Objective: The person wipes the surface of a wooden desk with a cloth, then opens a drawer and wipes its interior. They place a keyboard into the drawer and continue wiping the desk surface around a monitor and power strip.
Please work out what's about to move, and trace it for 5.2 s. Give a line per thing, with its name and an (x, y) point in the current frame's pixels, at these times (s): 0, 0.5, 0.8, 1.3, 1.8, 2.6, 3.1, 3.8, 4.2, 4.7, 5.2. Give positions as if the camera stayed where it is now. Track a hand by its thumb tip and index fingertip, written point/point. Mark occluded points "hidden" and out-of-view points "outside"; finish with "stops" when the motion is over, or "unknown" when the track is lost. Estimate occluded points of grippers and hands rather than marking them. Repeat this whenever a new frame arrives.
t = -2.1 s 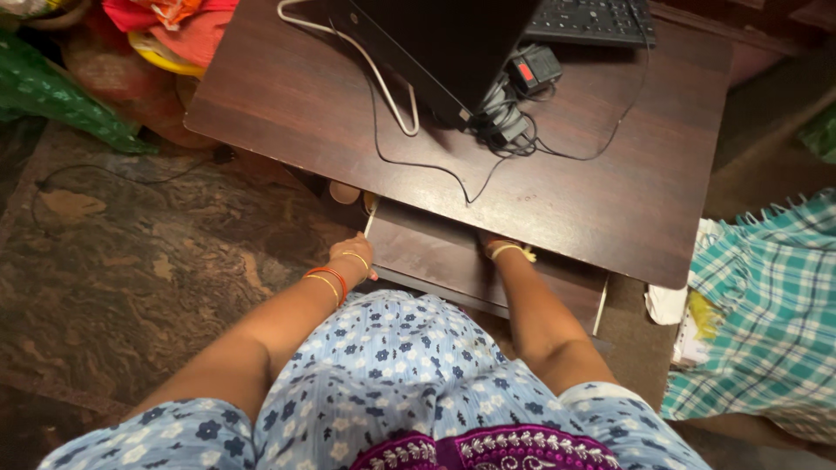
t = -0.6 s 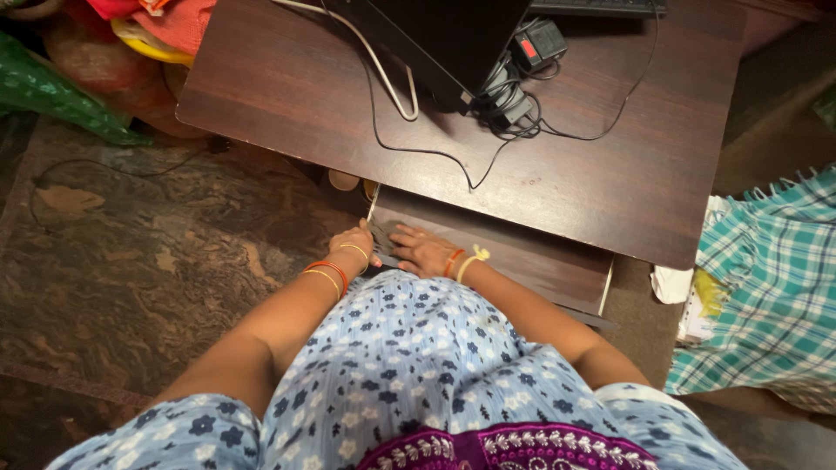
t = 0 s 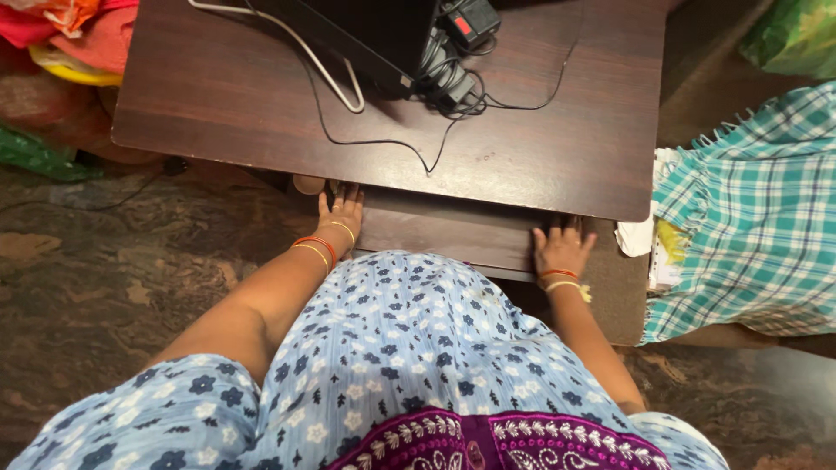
small olive-brown cloth: (559, 225) (416, 231) (556, 233) (440, 242) (481, 247) (551, 260) (425, 227) (369, 218) hidden hidden hidden
left hand: (344, 261)/(361, 191) (342, 263)/(358, 192) (344, 264)/(361, 192) (344, 265)/(359, 190) (346, 265)/(361, 190) (345, 263)/(364, 191) (344, 266)/(359, 193) (350, 256)/(346, 183) (350, 260)/(341, 188) (351, 262)/(342, 195) (352, 262)/(342, 196)
right hand: (537, 228)/(558, 220) (434, 271)/(426, 241) (546, 253)/(553, 242) (459, 271)/(453, 256) (474, 272)/(484, 264) (517, 259)/(538, 273) (443, 246)/(437, 220) (372, 238)/(365, 219) (470, 203)/(472, 195) (456, 193)/(467, 187) (408, 188)/(412, 172)

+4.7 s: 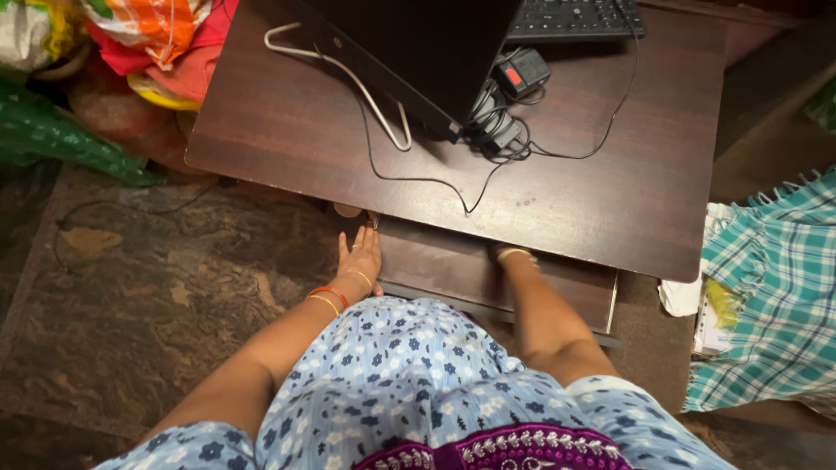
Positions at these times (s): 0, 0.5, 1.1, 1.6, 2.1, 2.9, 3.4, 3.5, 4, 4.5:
small olive-brown cloth: hidden hidden hidden (471, 273) (719, 301) (523, 177) (588, 194) (532, 188) (561, 279) (451, 259)
wooden sliding keyboard drawer: (494, 277) (494, 277) (494, 277) (494, 277) (496, 281) (503, 259) (504, 265) (504, 265) (501, 258) (504, 270)
left hand: (376, 297)/(374, 230) (377, 298)/(374, 231) (374, 301)/(371, 234) (372, 303)/(369, 234) (381, 291)/(397, 252) (412, 249)/(431, 240) (411, 253)/(447, 197) (410, 258)/(446, 199) (408, 260)/(443, 199) (408, 272)/(432, 203)
right hand: (489, 232)/(501, 226) (439, 226)/(445, 209) (546, 264)/(551, 268) (495, 298)/(492, 288) (712, 303)/(744, 304) (525, 216)/(515, 193) (565, 225)/(572, 196) (520, 235)/(516, 204) (564, 311)/(558, 273) (459, 276)/(436, 253)

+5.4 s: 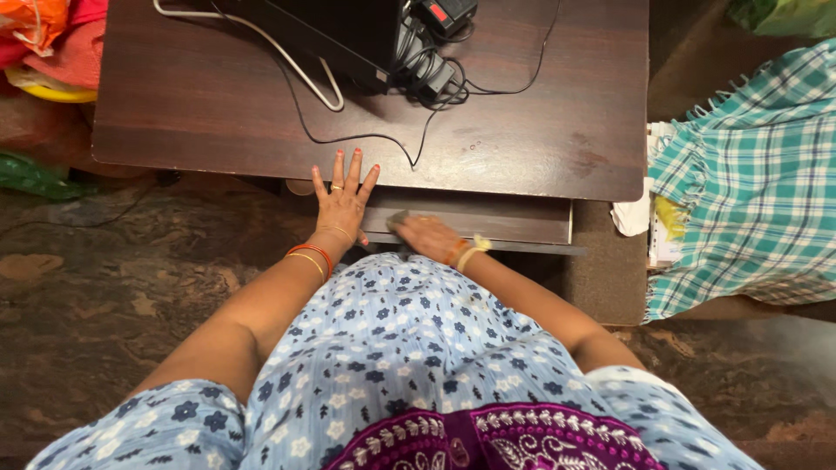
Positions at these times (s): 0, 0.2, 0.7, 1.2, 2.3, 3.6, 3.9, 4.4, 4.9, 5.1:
small olive-brown cloth: (400, 223) (494, 239) (486, 230) (357, 233) (433, 223) (576, 105) (580, 133) stops
left hand: (365, 243)/(379, 164) (366, 243)/(378, 163) (369, 244)/(385, 164) (333, 204)/(374, 164) (345, 250)/(367, 164) (350, 133)/(300, 115) (334, 112)/(293, 100) (335, 117)/(294, 102) stops
right hand: (408, 241)/(395, 228) (496, 243)/(487, 236) (487, 238)/(483, 229) (373, 248)/(351, 239) (433, 238)/(423, 231) (576, 124)/(596, 84) (540, 8)/outside outside outside outside

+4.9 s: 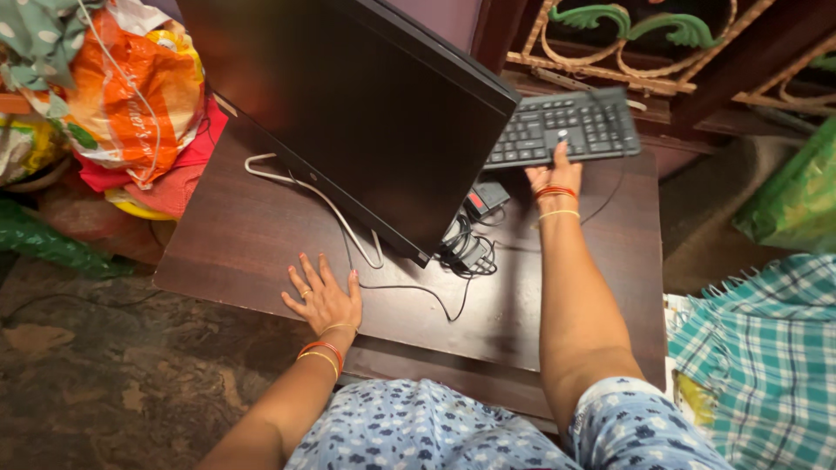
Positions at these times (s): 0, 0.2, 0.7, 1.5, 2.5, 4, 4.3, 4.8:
wooden sliding keyboard drawer: (451, 376) (451, 376) (451, 376) (461, 393) (476, 396) (454, 351) (452, 349) hidden
black computer keyboard: (526, 132) (576, 139) (718, 317) outside (480, 389) hidden hidden hidden
left hand: (355, 274)/(319, 255) (358, 275)/(319, 255) (365, 287)/(322, 265) (415, 451)/(432, 431) (371, 410)/(362, 403) (376, 353)/(375, 342) (381, 349)/(380, 341) (406, 340)/(384, 337)
right hand: (563, 141)/(560, 137) (633, 158)/(636, 153) (789, 370)/(789, 352) outside (532, 400)/(532, 391) (523, 388)/(531, 380) (517, 386)/(519, 373) (582, 339)/(598, 337)

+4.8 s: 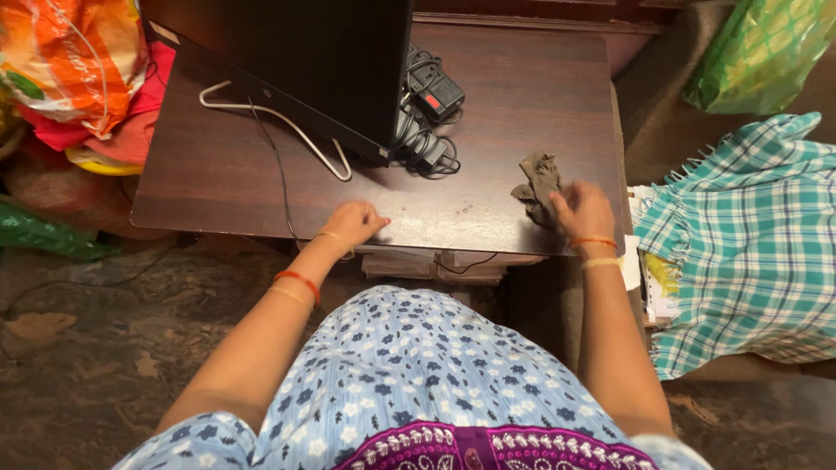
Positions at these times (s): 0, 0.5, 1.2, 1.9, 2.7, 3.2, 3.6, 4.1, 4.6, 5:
small olive-brown cloth: (539, 189) (404, 196) (592, 208) (611, 185) (578, 131) (442, 117) (543, 51) (491, 17) (577, 81) (476, 125)
left hand: (389, 223)/(369, 228) (365, 219)/(354, 188) (368, 245)/(368, 203) (391, 260)/(389, 219) (352, 236)/(325, 192) (294, 178)/(260, 169) (299, 178)/(267, 162) (300, 179)/(269, 160) (297, 177)/(267, 159) (314, 198)/(278, 181)
right hand: (551, 197)/(567, 196) (408, 236)/(409, 220) (569, 215)/(581, 198) (590, 205)/(604, 183) (569, 158)/(577, 135) (455, 157)/(442, 128) (543, 83)/(535, 76) (492, 70)/(486, 48) (559, 120)/(570, 96) (491, 159)/(475, 137)

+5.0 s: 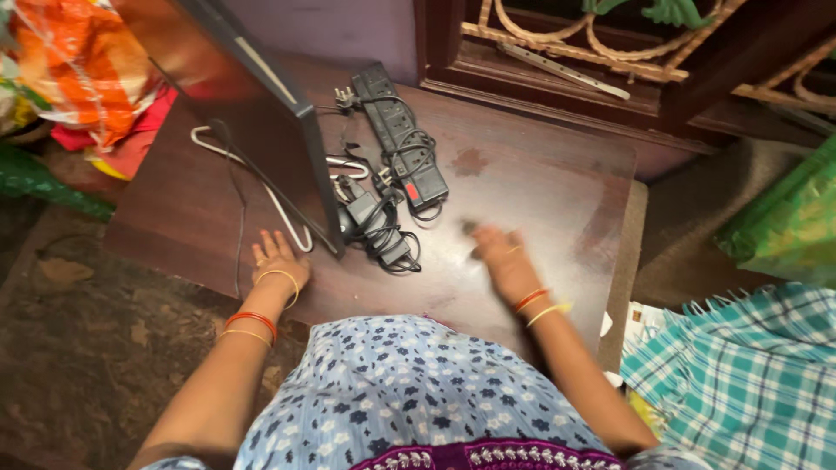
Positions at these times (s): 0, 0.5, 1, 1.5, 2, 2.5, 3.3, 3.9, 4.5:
small olive-brown cloth: (477, 234) (466, 174) (621, 186) (538, 193) (546, 190) (617, 203) (496, 205) (415, 207) (555, 169)
black power strip with red switch: (398, 137) (398, 137) (386, 135) (386, 143) (419, 165) (503, 243) (450, 340) stops
left hand: (306, 256)/(275, 231) (436, 206)/(421, 202) (425, 157)/(374, 125) (423, 171)/(368, 128) (439, 211)/(399, 144) (452, 291)/(484, 221) (469, 259)/(495, 234) (307, 125)/(316, 85) (281, 193)/(295, 175)
right hand: (493, 258)/(479, 231) (472, 209)/(467, 179) (596, 208)/(618, 183) (530, 220)/(539, 191) (539, 219)/(547, 190) (633, 200)/(643, 182) (430, 226)/(423, 200) (432, 232)/(414, 203) (549, 202)/(558, 166)

